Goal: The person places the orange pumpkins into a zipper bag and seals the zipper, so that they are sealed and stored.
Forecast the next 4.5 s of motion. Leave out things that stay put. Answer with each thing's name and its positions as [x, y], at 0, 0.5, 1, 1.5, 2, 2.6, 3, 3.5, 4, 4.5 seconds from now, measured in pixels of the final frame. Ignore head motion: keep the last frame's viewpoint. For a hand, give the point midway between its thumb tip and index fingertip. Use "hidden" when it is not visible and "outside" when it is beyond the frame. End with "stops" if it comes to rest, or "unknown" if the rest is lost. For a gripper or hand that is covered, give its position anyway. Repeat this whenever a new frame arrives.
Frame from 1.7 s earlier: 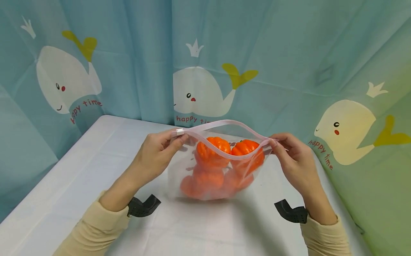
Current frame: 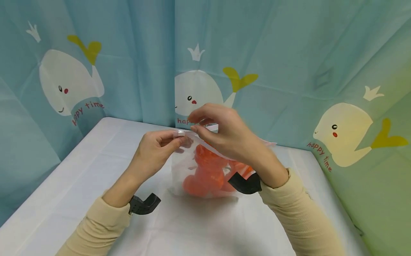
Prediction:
left hand: [187, 140] [182, 141] [180, 141] [180, 140] [177, 140] [175, 139] [175, 139] [173, 140] stops
right hand: [191, 127] [181, 134] [179, 134] [182, 133] [190, 134] [202, 136] [208, 138] [221, 140] [235, 140] [246, 139]

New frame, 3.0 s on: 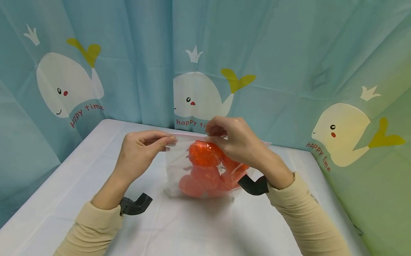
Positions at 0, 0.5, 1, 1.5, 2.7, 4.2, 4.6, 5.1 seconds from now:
clear zipper bag of orange pumpkins: [211, 166] [210, 167] [211, 166] [210, 166] [210, 166] [216, 160] [217, 161] [210, 170]
left hand: [173, 140] [171, 141] [170, 141] [168, 140] [167, 140] [188, 161] [190, 164] [189, 170]
right hand: [206, 138] [218, 140] [232, 140] [244, 140] [260, 140] [244, 167] [242, 169] [243, 178]

